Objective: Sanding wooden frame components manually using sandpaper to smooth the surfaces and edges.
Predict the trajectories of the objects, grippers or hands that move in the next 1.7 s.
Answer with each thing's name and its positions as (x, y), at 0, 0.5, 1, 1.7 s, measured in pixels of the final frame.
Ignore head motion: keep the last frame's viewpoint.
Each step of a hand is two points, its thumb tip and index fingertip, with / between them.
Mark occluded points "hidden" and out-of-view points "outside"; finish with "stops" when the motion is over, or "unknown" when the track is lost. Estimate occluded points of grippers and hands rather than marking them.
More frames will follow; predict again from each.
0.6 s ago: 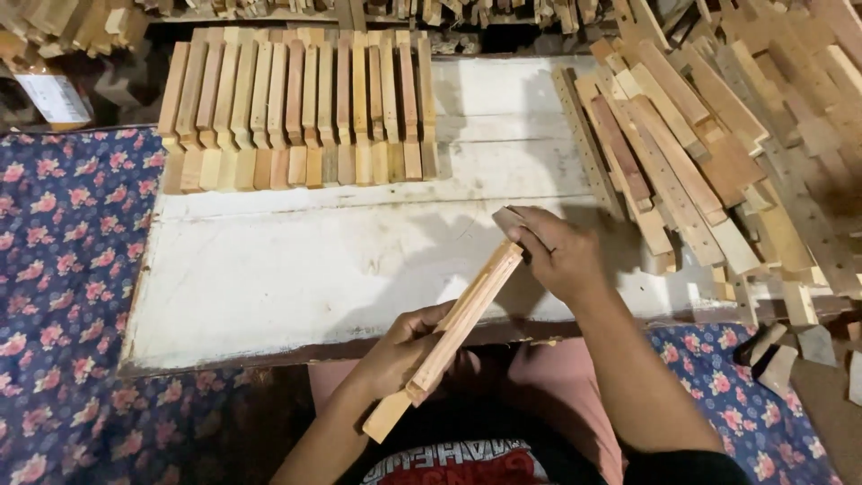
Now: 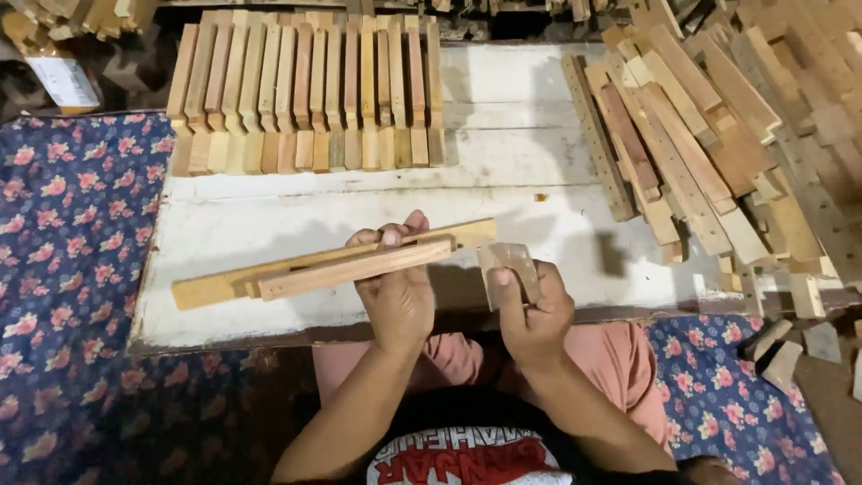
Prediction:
long wooden frame component: (337, 267) (360, 291) (357, 292) (357, 284)
gray-brown sanding block: (508, 271) (498, 246) (518, 234) (524, 250)
left hand: (390, 232)/(376, 243) (418, 253)/(416, 258) (417, 258)/(418, 261) (427, 258)/(429, 261)
right hand: (505, 270)/(513, 277) (495, 242)/(503, 257) (518, 231)/(520, 249) (517, 245)/(528, 258)

